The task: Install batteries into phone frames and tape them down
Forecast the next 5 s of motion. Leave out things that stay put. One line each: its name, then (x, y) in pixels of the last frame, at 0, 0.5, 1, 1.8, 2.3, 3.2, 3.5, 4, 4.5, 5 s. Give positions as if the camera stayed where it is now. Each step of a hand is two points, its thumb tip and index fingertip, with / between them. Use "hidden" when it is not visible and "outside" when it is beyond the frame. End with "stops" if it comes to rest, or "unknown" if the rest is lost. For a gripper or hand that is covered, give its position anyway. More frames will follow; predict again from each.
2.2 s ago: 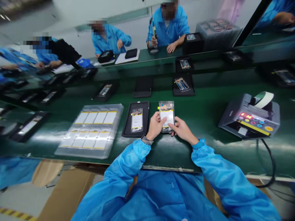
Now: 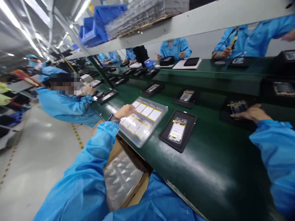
phone frame: (244, 108) (243, 110) (256, 141) (262, 160) (247, 151) (246, 149) (250, 156) (231, 151) stops
white battery with yellow edges: hidden hidden (154, 111) (204, 130) (226, 147) (228, 151) (233, 160) (221, 156) (221, 158) (221, 159)
left hand: (138, 112)/(135, 110) (134, 118)/(134, 118) (164, 113)/(157, 110) (204, 129)/(198, 121) (227, 146)/(218, 139) (224, 148)/(217, 142) (234, 157)/(220, 156) (225, 147)/(222, 148) (225, 148)/(222, 151) (225, 149)/(223, 150)

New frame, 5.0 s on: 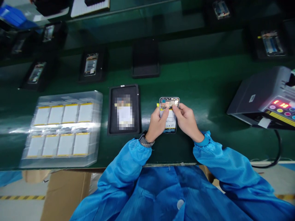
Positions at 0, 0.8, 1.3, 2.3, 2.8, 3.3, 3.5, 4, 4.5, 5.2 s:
phone frame: (169, 115) (168, 115) (168, 115) (167, 116) (170, 115) (160, 107) (133, 84) (121, 58) (131, 59) (162, 111)
white battery with yellow edges: (169, 118) (168, 119) (169, 118) (168, 120) (169, 119) (160, 109) (133, 86) (122, 61) (131, 61) (162, 112)
left hand: (169, 108)/(169, 108) (168, 109)/(168, 109) (169, 108)/(169, 109) (169, 109)/(167, 108) (172, 110)/(169, 108) (163, 103)/(159, 100) (138, 78)/(134, 79) (119, 45)/(119, 50) (131, 54)/(134, 57) (164, 107)/(158, 103)
right hand: (172, 105)/(171, 110) (170, 108)/(168, 109) (171, 108)/(170, 108) (170, 110)/(171, 114) (172, 108)/(173, 112) (189, 101)/(183, 109) (189, 104)/(185, 111) (186, 103)/(182, 110) (201, 104)/(196, 106) (269, 121)/(262, 126)

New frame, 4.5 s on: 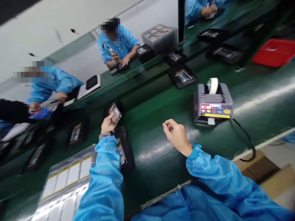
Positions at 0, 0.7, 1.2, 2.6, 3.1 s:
phone frame: (115, 114) (144, 141) (147, 139) (147, 139) (141, 140)
white battery with yellow edges: (115, 115) (144, 143) (148, 141) (148, 141) (141, 141)
small piece of white tape: (211, 121) (212, 122) (161, 147) (155, 148) hidden
left hand: (114, 111)/(117, 112) (142, 139)/(141, 136) (143, 138)/(143, 138) (142, 137)/(142, 138) (136, 138)/(137, 138)
right hand: (165, 126)/(165, 128) (210, 121)/(215, 125) (161, 148)/(165, 149) (152, 148)/(159, 144) (139, 147)/(149, 146)

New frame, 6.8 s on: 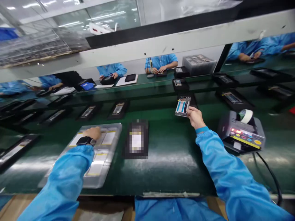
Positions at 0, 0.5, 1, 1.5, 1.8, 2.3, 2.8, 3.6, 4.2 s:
phone frame: (183, 106) (167, 132) (167, 131) (165, 131) (166, 133) (164, 137) (166, 137) (166, 140) (170, 138)
white battery with yellow edges: hidden (149, 129) (165, 134) (165, 134) (167, 136) (165, 141) (167, 143) (167, 146) (171, 142)
left hand: (108, 129)/(103, 132) (146, 128)/(144, 128) (165, 132)/(161, 132) (163, 133)/(158, 131) (167, 134)/(163, 134) (166, 132)/(166, 135) (167, 134)/(167, 136) (168, 136)/(167, 140) (170, 137)/(170, 135)
right hand: (187, 110)/(188, 108) (172, 136)/(172, 132) (171, 137)/(170, 133) (170, 138)/(170, 133) (171, 133)/(172, 132) (167, 134)/(168, 134) (168, 133)/(172, 137) (168, 135)/(172, 139) (173, 130)/(176, 133)

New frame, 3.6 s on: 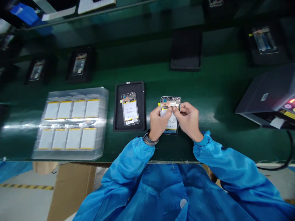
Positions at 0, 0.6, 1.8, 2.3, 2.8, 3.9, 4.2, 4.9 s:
phone frame: (170, 115) (176, 113) (172, 109) (173, 109) (173, 109) (173, 109) (173, 109) (168, 104)
white battery with yellow edges: (170, 120) (177, 116) (172, 110) (174, 110) (173, 110) (173, 111) (173, 111) (168, 106)
small piece of white tape: (277, 123) (277, 123) (275, 122) (197, 121) (180, 118) hidden hidden hidden
left hand: (172, 108)/(170, 111) (177, 110)/(175, 106) (175, 110)/(171, 103) (175, 111)/(173, 103) (175, 111)/(173, 104) (176, 111)/(173, 104) (175, 111)/(172, 103) (168, 106)/(163, 100)
right hand: (172, 108)/(178, 112) (183, 100)/(185, 103) (276, 123)/(278, 127) (200, 123)/(202, 126) (180, 120)/(184, 123) (177, 122)/(184, 120) (175, 118)/(177, 119) (171, 117)/(176, 116)

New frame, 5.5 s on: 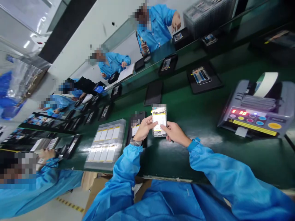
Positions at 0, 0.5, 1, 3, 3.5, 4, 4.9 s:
phone frame: (159, 121) (150, 95) (148, 94) (133, 100) stops
phone frame: (201, 76) (201, 76) (201, 76) hidden (146, 118) (149, 124) (149, 123)
white battery with yellow edges: (159, 122) (151, 97) (148, 95) (133, 101) stops
left hand: (159, 123)/(160, 118) (153, 94)/(149, 96) (150, 96)/(144, 95) (109, 130)/(104, 134) unknown
right hand: (159, 127)/(161, 129) (163, 124)/(167, 129) (165, 125)/(167, 129) unknown

